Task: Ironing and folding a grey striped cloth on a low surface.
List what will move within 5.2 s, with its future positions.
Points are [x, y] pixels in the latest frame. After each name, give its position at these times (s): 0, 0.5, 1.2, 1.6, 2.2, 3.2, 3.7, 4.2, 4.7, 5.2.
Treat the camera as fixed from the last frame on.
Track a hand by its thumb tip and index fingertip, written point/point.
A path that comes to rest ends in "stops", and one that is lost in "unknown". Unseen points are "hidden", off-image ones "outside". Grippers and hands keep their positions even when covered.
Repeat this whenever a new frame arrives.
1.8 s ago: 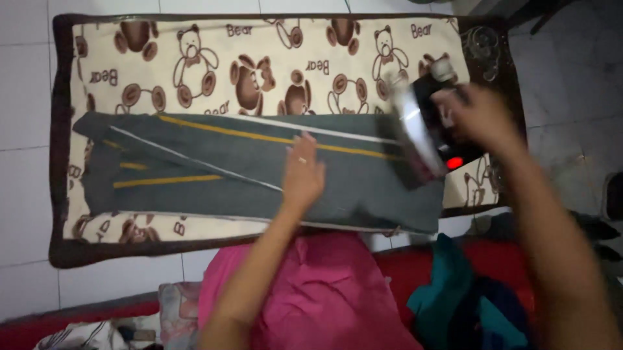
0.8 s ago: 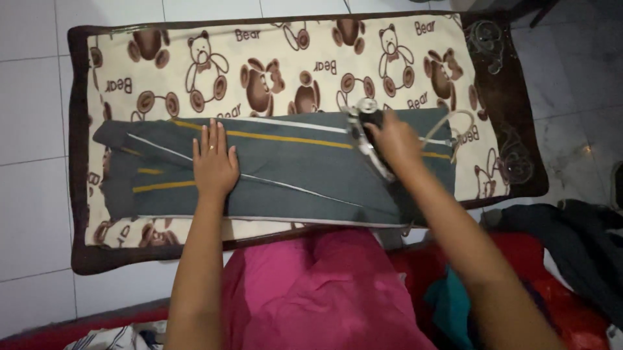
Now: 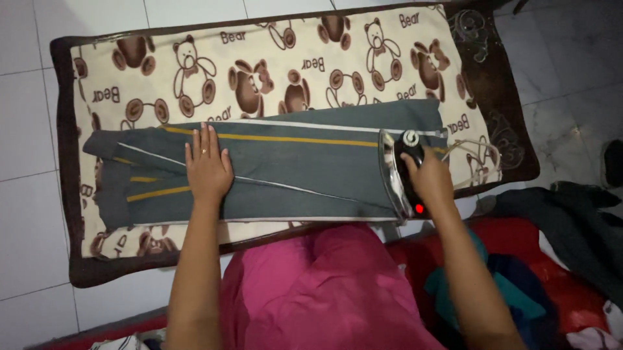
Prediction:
black and silver clothes iron: [403, 172] [335, 134] [289, 146] [279, 158] [214, 140] [214, 133] [214, 130] [403, 115] [339, 121] [248, 170]
left hand: [224, 150]/[210, 127] [178, 156]/[162, 133] [106, 138]/[79, 143] [106, 142]/[94, 146] [105, 148]/[96, 153] [100, 148]/[96, 156] [99, 148]/[95, 155] [93, 147]/[89, 155] [93, 152]/[89, 159] [87, 151]/[84, 159]
right hand: [403, 154]/[421, 154] [326, 123]/[344, 115] [285, 153]/[294, 133] [274, 165]/[278, 146] [209, 140]/[222, 124] [206, 137]/[222, 116] [207, 133]/[219, 109] [396, 114]/[410, 92] [333, 124]/[341, 104] [246, 177]/[259, 159]

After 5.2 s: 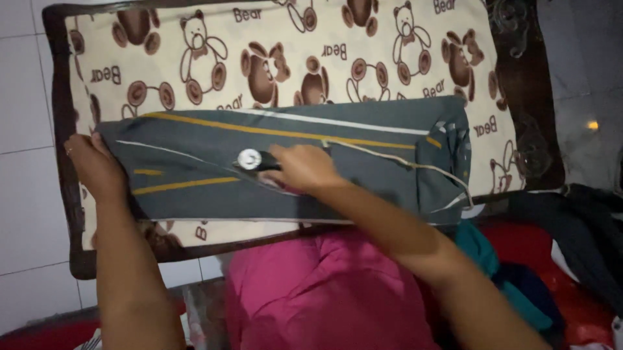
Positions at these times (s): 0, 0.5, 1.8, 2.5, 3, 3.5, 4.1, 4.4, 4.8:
black and silver clothes iron: [267, 170] [443, 220] [493, 168] [507, 79] [573, 40] [572, 46] [565, 72] [563, 74] [561, 78]
left hand: [95, 136]/[92, 144] [189, 122]/[166, 109] [344, 159]/[329, 131] [343, 161]/[328, 133] stops
right hand: [264, 178]/[279, 158] [421, 202]/[448, 185] [472, 147]/[496, 154] [495, 63]/[519, 69] [579, 40]/[607, 52] [554, 63]/[580, 74] [533, 88]/[558, 98] [526, 93]/[558, 100] [522, 97]/[552, 95]

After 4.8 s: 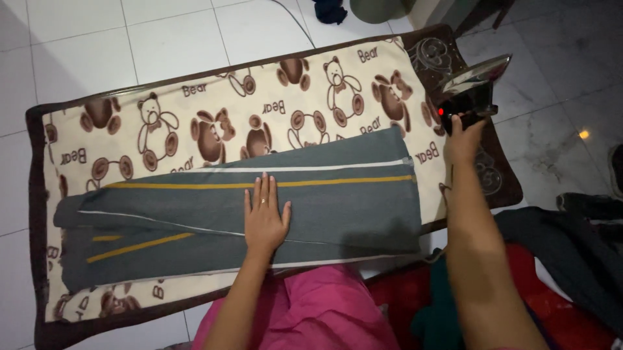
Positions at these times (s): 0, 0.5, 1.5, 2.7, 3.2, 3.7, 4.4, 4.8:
black and silver clothes iron: [469, 94] [462, 100] [454, 95] stops
grey cloth with yellow and white stripes: [245, 214] [245, 214] [257, 215] [299, 202] [314, 197] [312, 199] [305, 197] [302, 196]
left hand: [288, 202]/[270, 178] [200, 236]/[161, 229] [94, 248]/[60, 255] [233, 198]/[214, 173] [239, 195]/[221, 177] [215, 157]/[208, 162] [237, 187]/[222, 167] [238, 211]/[222, 190]
right hand: [454, 113]/[482, 108] [451, 122]/[496, 109] [124, 244]/[117, 226] [287, 190]/[285, 175] [355, 175]/[333, 163] [322, 156]/[340, 146] [293, 186]/[299, 162] [405, 135]/[439, 128]

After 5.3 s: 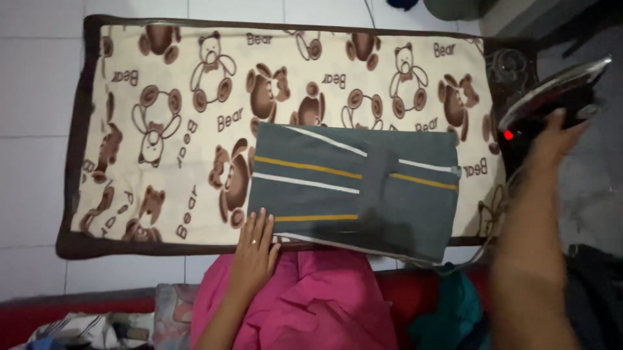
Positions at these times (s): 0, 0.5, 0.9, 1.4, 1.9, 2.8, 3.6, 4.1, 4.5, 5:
black and silver clothes iron: [550, 105] [358, 167] [264, 172] [279, 148] [336, 160] [366, 169] [247, 206] [356, 209] [241, 239] [325, 237]
left hand: [279, 244]/[270, 216] [251, 220]/[241, 218] [254, 218]/[244, 204] [255, 218]/[244, 207] [255, 220]/[247, 215] [251, 221]/[243, 221] [249, 222]/[244, 226] [210, 232]/[212, 233] [160, 243]/[166, 242] [176, 213]/[184, 211]
right hand: [562, 108]/[595, 112] [363, 139]/[385, 129] [278, 160]/[297, 142] [290, 139]/[305, 118] [344, 158]/[356, 135] [367, 166]/[378, 142] [262, 192]/[263, 164] [359, 199]/[371, 175] [258, 222]/[260, 199] [336, 218]/[342, 198]

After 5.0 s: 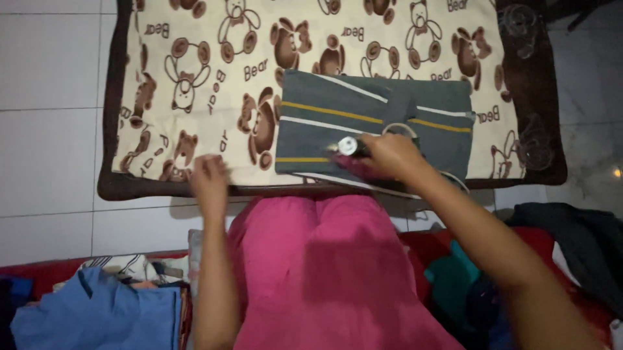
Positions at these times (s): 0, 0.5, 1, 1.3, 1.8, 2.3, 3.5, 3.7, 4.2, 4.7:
black and silver clothes iron: [360, 158] [380, 93] [457, 95] [470, 74] [523, 21] [564, 32] [553, 51] [551, 52] [550, 60] [555, 63]
grey cloth with yellow and white stripes: [374, 131] [374, 131] [374, 131] [374, 131] [374, 131] [374, 131] [373, 142] [370, 141] [369, 141] [363, 141]
left hand: [211, 158]/[217, 159] [317, 131]/[306, 108] [317, 128]/[305, 104] [316, 128]/[305, 104] [314, 127]/[303, 104] [314, 127]/[303, 103] [289, 107]/[276, 109] [292, 110]/[274, 107] [291, 110]/[273, 103] [281, 105]/[267, 107]
right hand: [361, 161]/[366, 143] [368, 91]/[388, 79] [444, 86]/[468, 74] [459, 68]/[486, 60] [541, 13]/[542, 27] [557, 38]/[593, 51] [524, 75]/[559, 79] [525, 81]/[560, 82] [522, 83]/[565, 88] [522, 100]/[545, 100]

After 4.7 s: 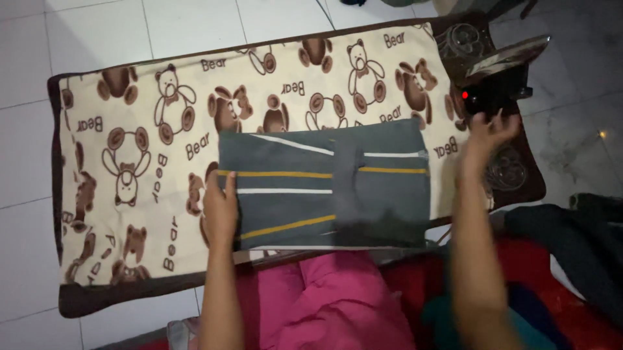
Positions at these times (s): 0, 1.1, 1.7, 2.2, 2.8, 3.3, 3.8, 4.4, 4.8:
grey cloth with yellow and white stripes: [327, 188] [275, 190] [310, 186] [330, 178] [300, 186] stops
left hand: [232, 174]/[220, 175] [281, 191]/[271, 183] [293, 186]/[279, 160] [328, 182]/[313, 154] [276, 184]/[258, 158] [276, 185]/[258, 158] [234, 215]/[227, 194] [235, 220]/[227, 213] [235, 226]/[228, 219]
right hand: [479, 117]/[502, 113] [302, 178]/[290, 172] [347, 172]/[349, 158] [374, 171]/[376, 157] [334, 171]/[344, 150] [302, 161]/[319, 135] [325, 202]/[350, 186] [330, 210]/[347, 190] [330, 210]/[339, 188]

